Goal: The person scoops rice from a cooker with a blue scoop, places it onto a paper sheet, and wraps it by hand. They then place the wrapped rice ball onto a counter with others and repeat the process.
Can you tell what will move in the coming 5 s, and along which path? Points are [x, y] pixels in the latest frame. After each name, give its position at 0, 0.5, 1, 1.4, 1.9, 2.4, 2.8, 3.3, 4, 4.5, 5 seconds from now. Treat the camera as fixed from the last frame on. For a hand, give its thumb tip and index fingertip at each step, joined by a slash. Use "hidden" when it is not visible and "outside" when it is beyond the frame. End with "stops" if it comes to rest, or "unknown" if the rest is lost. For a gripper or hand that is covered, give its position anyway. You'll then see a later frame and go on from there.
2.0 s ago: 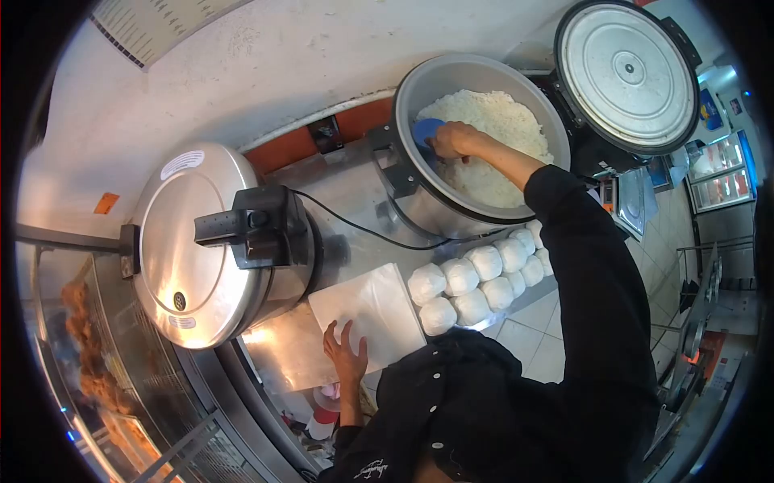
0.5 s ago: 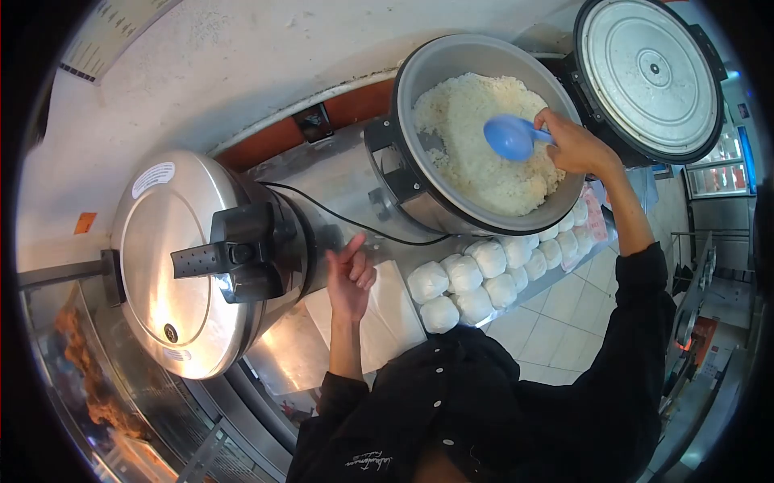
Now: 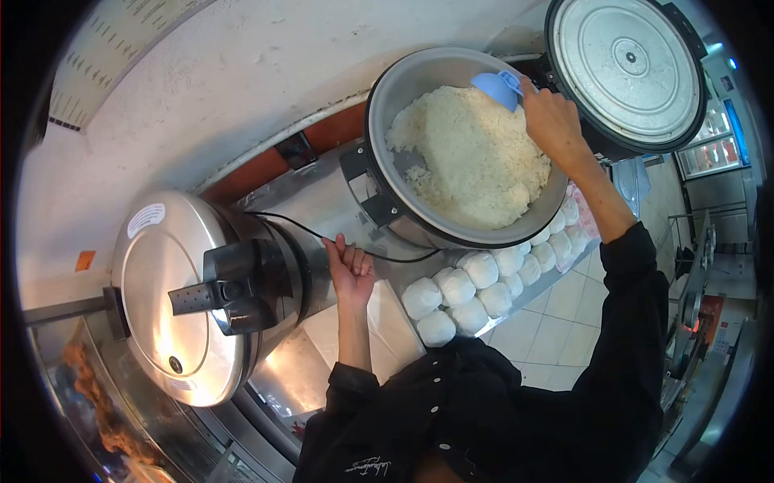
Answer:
blue plastic rice scoop: [499, 88] [500, 92] [486, 102] [474, 111] [466, 118] [463, 121] [460, 127] [439, 136] [418, 176] [415, 173] [435, 171]
left hand: [321, 238]/[340, 235] [285, 185]/[304, 171] [266, 181]/[281, 165] [332, 283]/[352, 287] [328, 439]/[362, 448] [313, 238]/[330, 231] [269, 184]/[282, 166] [352, 238]/[352, 217] [389, 240]/[389, 218] [390, 241]/[391, 221] [383, 238]/[389, 218]
right hand: [536, 103]/[533, 87] [523, 111]/[526, 109] [508, 120]/[512, 115] [497, 128]/[498, 127] [490, 131]/[491, 129] [486, 134]/[486, 133] [491, 141]/[487, 137] [467, 151]/[464, 139] [445, 190]/[453, 186] [430, 189]/[439, 189] [470, 168]/[456, 175]

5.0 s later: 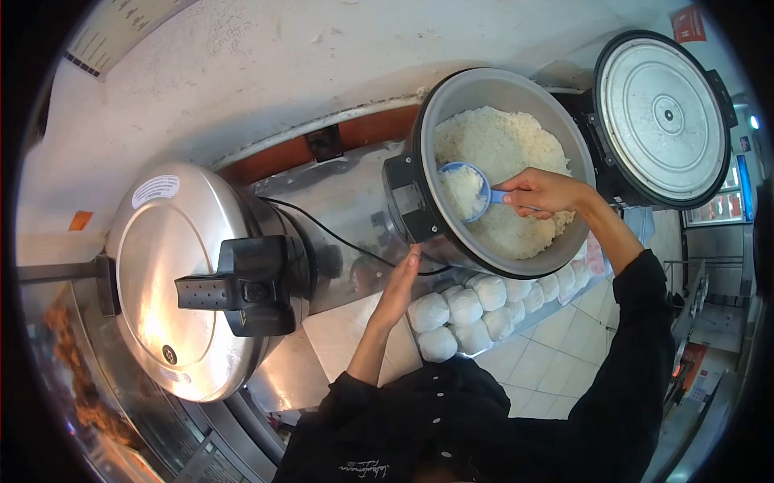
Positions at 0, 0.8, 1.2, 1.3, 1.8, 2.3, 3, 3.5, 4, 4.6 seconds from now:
blue plastic rice scoop: [474, 193] [461, 146] [443, 177] [441, 184] [451, 192] [474, 193] [458, 191] [528, 235] [368, 350] [361, 349]
molded portion of rice: [461, 191] [448, 146] [452, 156] [452, 159] [457, 173] [461, 189] [448, 191] [521, 233] hidden hidden
left hand: [412, 252]/[415, 230] [412, 256]/[415, 234] [410, 252]/[416, 240] [412, 254]/[416, 240] [419, 257]/[418, 236] [404, 253]/[410, 241] [412, 255]/[412, 234] [345, 367]/[331, 340] [348, 376]/[330, 344] [356, 373]/[346, 325]
right hand: [509, 197]/[492, 201] [494, 156]/[492, 164] [466, 196]/[470, 195] [463, 207]/[469, 207] [473, 205]/[482, 210] [510, 194]/[494, 198] [489, 200]/[492, 202] [564, 283]/[545, 252] [396, 369]/[383, 357] [357, 361]/[366, 336]

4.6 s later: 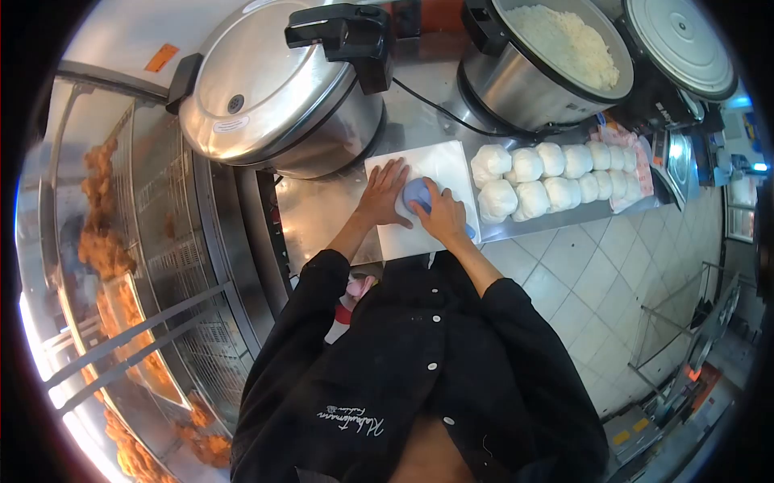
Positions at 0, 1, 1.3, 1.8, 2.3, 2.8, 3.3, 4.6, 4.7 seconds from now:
blue plastic rice scoop: [418, 196] [598, 56] [543, 44] stops
white wrapping paper sheet: [421, 200] [421, 200] [423, 199] [420, 190] [419, 183] [419, 186] [420, 185] [420, 185] [422, 191]
left hand: [408, 224]/[408, 164] [404, 243]/[402, 216] [409, 246]/[408, 238] [414, 222]/[412, 217] [405, 200]/[403, 193] [417, 209]/[415, 203] [416, 201]/[413, 198] stops
right hand: [414, 201]/[427, 176] [589, 61]/[623, 61] [544, 88]/[551, 73] [440, 221]/[441, 214] [432, 192]/[437, 191] [423, 166]/[424, 152] [422, 164]/[423, 159] [455, 167]/[448, 165] [463, 165]/[458, 163]

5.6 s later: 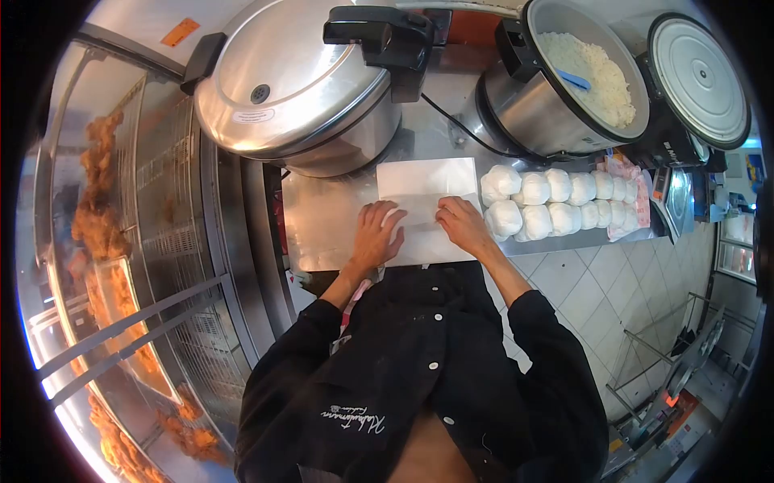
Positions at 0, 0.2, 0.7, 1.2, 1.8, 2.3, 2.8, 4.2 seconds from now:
white wrapping paper sheet: [420, 213] [420, 211] [426, 212] [428, 213] [428, 211] [430, 214] [425, 213] [572, 223]
left hand: [395, 222]/[399, 206] [392, 218]/[380, 187] [402, 224]/[411, 215] [403, 226]/[407, 215] [406, 207]/[402, 190] [407, 218]/[410, 214] [410, 234]/[413, 215] [543, 245]/[539, 209]
right hand: [442, 219]/[440, 218] [442, 219]/[442, 216] [446, 222]/[446, 216] [460, 223]/[456, 214] [455, 204]/[454, 198] [450, 216]/[450, 210] [441, 216]/[442, 206] [588, 211]/[584, 207]

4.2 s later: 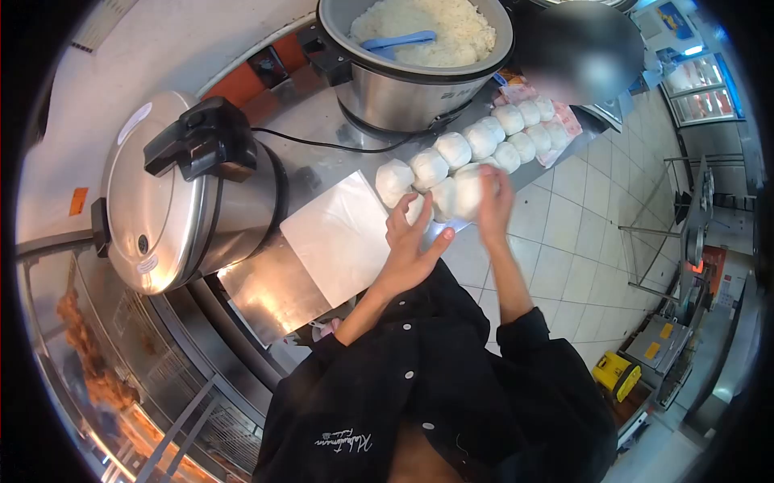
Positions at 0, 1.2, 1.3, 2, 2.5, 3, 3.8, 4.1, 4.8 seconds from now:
blue plastic rice scoop: [387, 45] [387, 45] [387, 45] [376, 45] outside [389, 14] [385, 38] [366, 47] [369, 23]
white wrapping paper sheet: [472, 190] [500, 159] [498, 162] [495, 167] stops
molded portion of rice: hidden hidden hidden hidden hidden hidden [373, 42] [355, 48] [357, 27]
left hand: [445, 232]/[426, 196] [330, 239]/[325, 230] [330, 238]/[325, 229] [347, 155]/[346, 142] [400, 106]/[353, 84] [401, 104]/[356, 84] [396, 111]/[351, 83] unknown
right hand: [483, 167]/[482, 163] [489, 157]/[498, 150] [497, 150]/[505, 144] [402, 34]/[395, 30] [429, 1]/outside [414, 17]/[411, 10] [408, 29]/[415, 42] [378, 47]/[387, 55] [393, 31]/[399, 37]

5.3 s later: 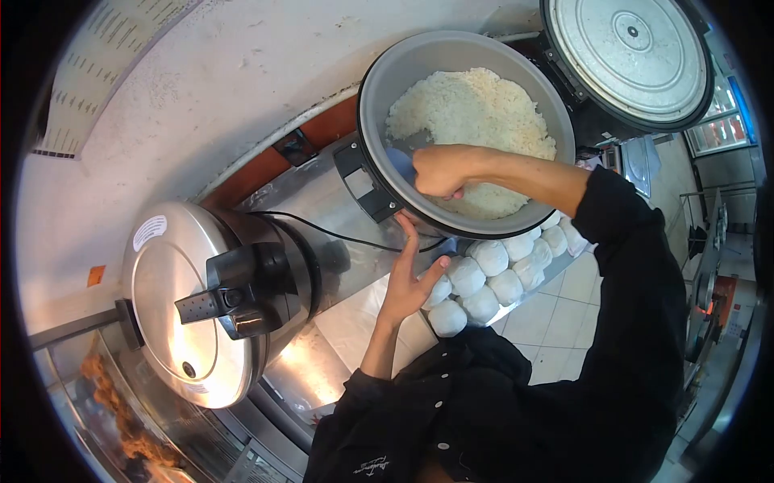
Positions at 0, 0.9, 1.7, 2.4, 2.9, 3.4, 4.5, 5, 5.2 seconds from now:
blue plastic rice scoop: [403, 165] [459, 150] [382, 334] [384, 331] [389, 319] [484, 179] hidden hidden hidden
molded portion of rice: [413, 130] [445, 151] hidden hidden [370, 352] stops
left hand: [449, 254]/[399, 208] [356, 300]/[349, 283] [361, 362]/[329, 340] unknown
right hand: [427, 185]/[434, 192] [504, 161]/[479, 159] [413, 348]/[388, 343] [414, 349]/[391, 343] [414, 350]/[404, 347] [499, 176]/[502, 146] [388, 351]/[390, 348] [378, 339]/[382, 334] [366, 317]/[363, 307]

